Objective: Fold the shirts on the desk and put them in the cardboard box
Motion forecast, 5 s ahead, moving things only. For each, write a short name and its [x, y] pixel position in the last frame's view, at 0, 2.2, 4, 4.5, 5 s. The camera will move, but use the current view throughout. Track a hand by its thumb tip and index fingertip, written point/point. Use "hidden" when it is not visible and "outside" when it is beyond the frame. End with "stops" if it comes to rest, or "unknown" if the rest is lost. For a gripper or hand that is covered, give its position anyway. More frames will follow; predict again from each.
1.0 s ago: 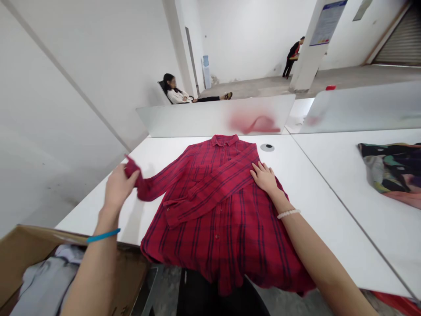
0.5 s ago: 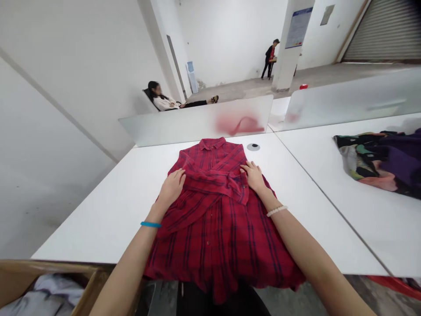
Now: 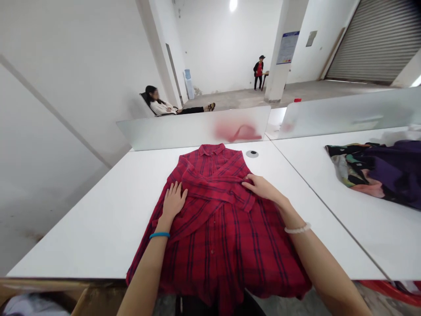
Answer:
red plaid shirt: [216, 218] [213, 222] [213, 201] [212, 201] [216, 210]
left hand: [185, 191]/[180, 183] [138, 281]/[145, 278] unknown
right hand: [241, 183]/[245, 185] [279, 237]/[271, 234] [242, 174]/[236, 168] [228, 201]/[225, 190] [255, 204]/[254, 191]

